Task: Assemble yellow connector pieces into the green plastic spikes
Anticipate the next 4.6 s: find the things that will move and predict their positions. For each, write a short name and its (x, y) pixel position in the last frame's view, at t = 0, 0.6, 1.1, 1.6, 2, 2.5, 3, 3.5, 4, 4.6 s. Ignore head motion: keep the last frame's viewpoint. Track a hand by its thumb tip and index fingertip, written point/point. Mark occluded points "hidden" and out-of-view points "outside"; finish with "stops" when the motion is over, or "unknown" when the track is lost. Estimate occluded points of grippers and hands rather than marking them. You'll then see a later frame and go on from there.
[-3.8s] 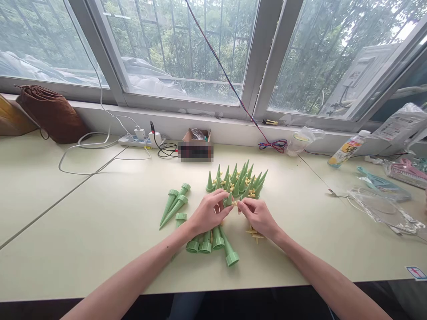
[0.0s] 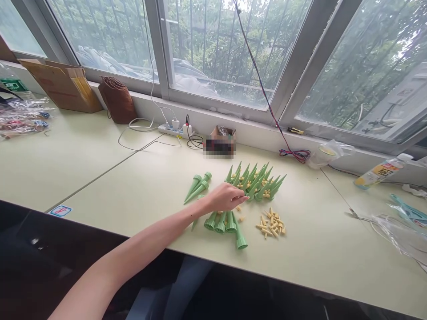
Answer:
green plastic spike: (239, 235) (239, 235) (239, 235) (239, 235) (239, 235) (239, 233) (252, 200) (246, 193) (245, 193) (239, 181)
left hand: (247, 198)/(235, 205) (248, 199)/(235, 205) (247, 197)/(235, 204) (244, 196)/(232, 203) (243, 196)/(232, 203) (243, 198)/(232, 205) (240, 177)/(234, 189) (251, 194)/(247, 199) (250, 191)/(248, 191) (243, 180)/(244, 176)

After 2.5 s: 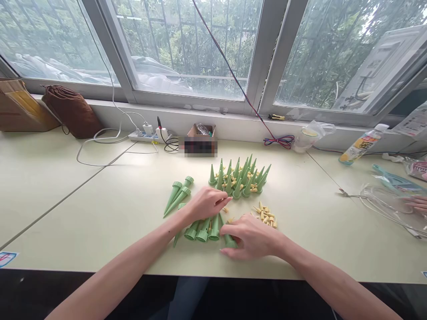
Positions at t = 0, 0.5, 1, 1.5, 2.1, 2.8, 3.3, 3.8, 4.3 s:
green plastic spike: (228, 238) (236, 201) (229, 194) (229, 194) (221, 182) (221, 183) (223, 187) (224, 191) (226, 196)
left hand: (229, 198)/(220, 208) (221, 177)/(218, 191) (235, 194)/(233, 200) (234, 191)/(232, 191) (225, 180)/(227, 175) (226, 182)/(227, 176) (228, 185)/(229, 178) (229, 188)/(230, 184) (232, 192)/(232, 190)
right hand: (225, 252)/(227, 244) (234, 214)/(232, 208) (229, 211)/(235, 193) (228, 210)/(235, 191) (229, 222)/(229, 218) (230, 212)/(230, 217) (249, 195)/(254, 204) (258, 201)/(259, 203) (260, 201)/(260, 204)

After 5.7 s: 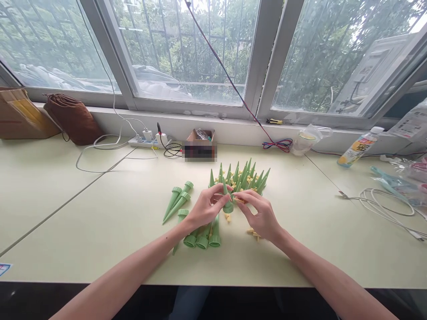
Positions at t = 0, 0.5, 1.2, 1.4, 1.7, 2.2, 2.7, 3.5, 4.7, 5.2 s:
yellow connector piece: (237, 199) (236, 203) (234, 205) (234, 204) (234, 204) (234, 204) (234, 207) (233, 207) stops
left hand: (231, 195)/(232, 193) (232, 196)/(233, 193) (234, 200)/(235, 197) (234, 201)/(235, 198) (234, 201)/(234, 200) (230, 196)/(231, 194) (231, 202)/(232, 199) (233, 203)/(234, 198) (235, 206)/(231, 203) (234, 206)/(231, 204)
right hand: (240, 203)/(233, 197) (236, 205)/(234, 197) (236, 207)/(233, 201) (236, 205)/(233, 202) (236, 204)/(233, 207) (237, 205)/(233, 205) (234, 208)/(235, 213) (236, 206)/(240, 215) (237, 203)/(238, 212) (237, 203)/(239, 212)

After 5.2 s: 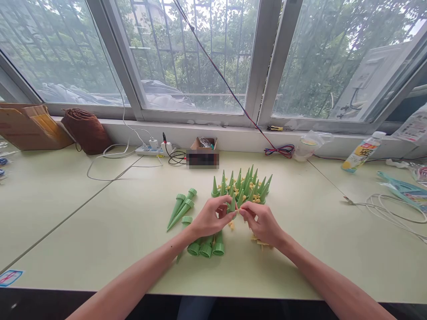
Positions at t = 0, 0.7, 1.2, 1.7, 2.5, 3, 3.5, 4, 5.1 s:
right hand: (241, 210)/(243, 218) (241, 208)/(240, 214) (239, 213)/(235, 208) (238, 213)/(236, 214) (239, 212)/(243, 223) (236, 217)/(236, 212) (237, 216)/(236, 213) (239, 213)/(240, 217) (240, 212)/(234, 206)

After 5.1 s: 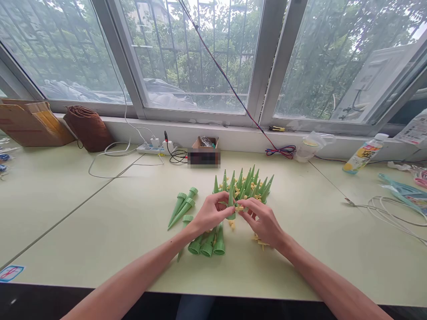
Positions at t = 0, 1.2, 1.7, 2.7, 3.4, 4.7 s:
right hand: (240, 211)/(235, 205) (242, 211)/(237, 211) (243, 209)/(250, 222) (239, 215)/(235, 210) (240, 216)/(236, 212) (242, 213)/(243, 223)

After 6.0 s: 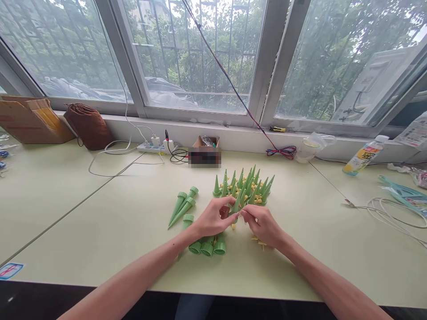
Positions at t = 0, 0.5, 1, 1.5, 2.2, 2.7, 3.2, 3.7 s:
left hand: (239, 215)/(237, 212) (239, 207)/(236, 207) (240, 209)/(236, 209) (239, 211)/(235, 210) (239, 212)/(237, 209) (239, 203)/(236, 202) (238, 204)/(236, 206) (242, 210)/(238, 210)
right hand: (243, 210)/(248, 224) (242, 211)/(238, 207) (242, 212)/(237, 210) (242, 211)/(238, 213) (243, 212)/(244, 221) (240, 213)/(237, 207) (243, 213)/(238, 209) (243, 212)/(243, 219)

